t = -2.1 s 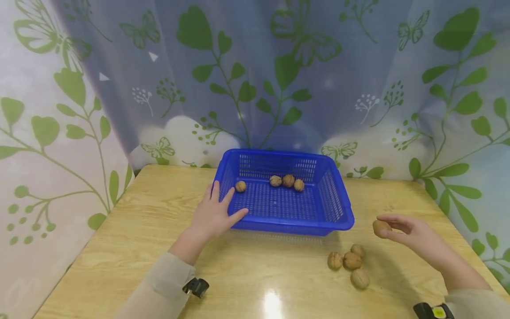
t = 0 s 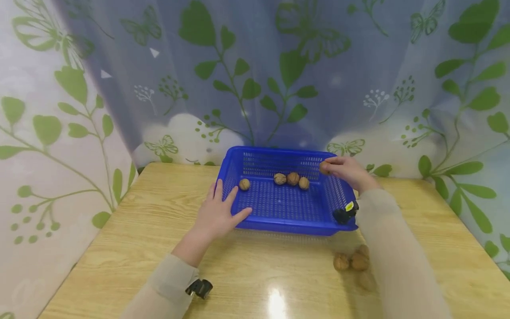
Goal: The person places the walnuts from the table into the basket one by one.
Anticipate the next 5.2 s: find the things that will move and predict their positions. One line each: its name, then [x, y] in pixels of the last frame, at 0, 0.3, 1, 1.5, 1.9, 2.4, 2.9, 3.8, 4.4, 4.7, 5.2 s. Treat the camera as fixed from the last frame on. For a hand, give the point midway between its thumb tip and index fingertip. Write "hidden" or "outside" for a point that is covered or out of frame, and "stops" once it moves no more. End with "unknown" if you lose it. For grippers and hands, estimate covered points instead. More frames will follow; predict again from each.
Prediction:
brown walnut: [325, 167] [324, 166] [321, 173] [316, 182] stops
small tan walnut: [363, 251] [363, 251] [363, 251] [363, 251] [363, 251] [363, 251] [363, 251] [363, 251] [367, 251] [373, 245] [387, 230]
right hand: [319, 164] [318, 163] [319, 162] [325, 152] [330, 161] [334, 178] [348, 199] [356, 240] [358, 243] [364, 236] [378, 220]

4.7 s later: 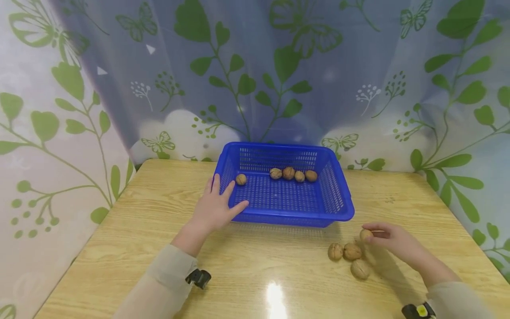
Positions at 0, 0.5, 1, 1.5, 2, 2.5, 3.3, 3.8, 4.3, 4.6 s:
small tan walnut: [366, 236] [378, 220] [359, 201] [327, 176] [313, 163] [311, 152] [307, 172] [307, 172] hidden hidden
right hand: [358, 228] [371, 211] [353, 194] [322, 173] [309, 160] [306, 150] [311, 151] [327, 153] [337, 169] [341, 182]

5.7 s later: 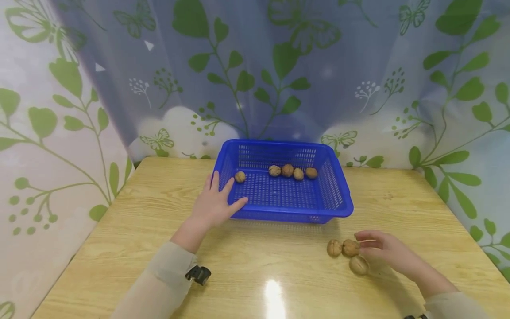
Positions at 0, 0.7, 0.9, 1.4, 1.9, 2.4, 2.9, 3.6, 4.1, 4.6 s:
large brown walnut: [351, 248] [352, 244] [360, 237] [372, 219] [372, 208] [353, 200] [326, 184] [310, 172] [297, 162] [285, 162]
right hand: [351, 237] [344, 238] [350, 230] [362, 210] [364, 200] [344, 193] [319, 182] [304, 170] [291, 161] [281, 160]

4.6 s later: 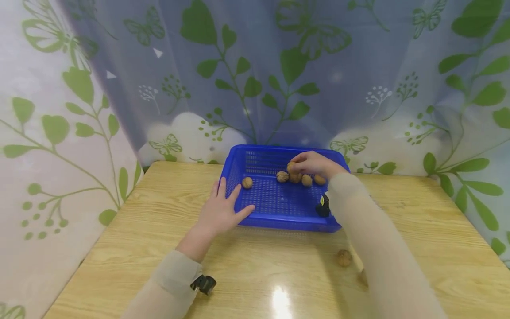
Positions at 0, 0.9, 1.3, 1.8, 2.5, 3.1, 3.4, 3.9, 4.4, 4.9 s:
large brown walnut: [293, 167] [263, 211] hidden hidden hidden hidden hidden hidden hidden hidden
pale walnut: [364, 277] [364, 277] [364, 277] [364, 277] [364, 277] [364, 277] [370, 279] [376, 261] [377, 249] [375, 245]
right hand: [289, 166] [303, 158] [323, 170] [340, 191] [359, 228] [363, 265] [362, 269] [366, 250] [370, 238] [368, 234]

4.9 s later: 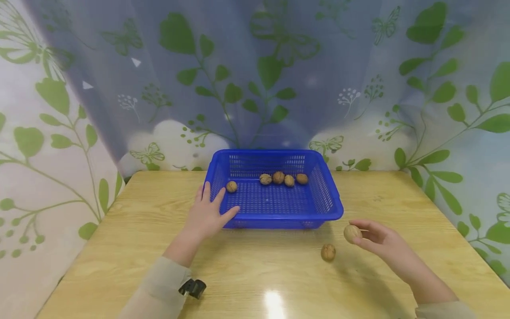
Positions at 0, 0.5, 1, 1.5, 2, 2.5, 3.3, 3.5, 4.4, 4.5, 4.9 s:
pale walnut: [352, 234] [348, 225] [328, 202] [307, 182] [291, 161] [281, 156] [259, 165] [242, 205] stops
right hand: [347, 226] [341, 217] [324, 196] [306, 178] [291, 159] [283, 156] [270, 155] [274, 151] [308, 168] [313, 175] [331, 207]

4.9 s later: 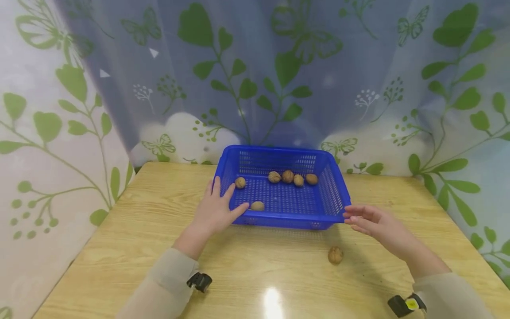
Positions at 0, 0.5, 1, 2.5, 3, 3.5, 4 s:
round golden walnut: [335, 255] [335, 255] [335, 255] [347, 206] [324, 183] [302, 163] [294, 157]
right hand: [342, 211] [341, 235] [331, 245] [342, 201] [319, 180] [298, 161] [291, 156]

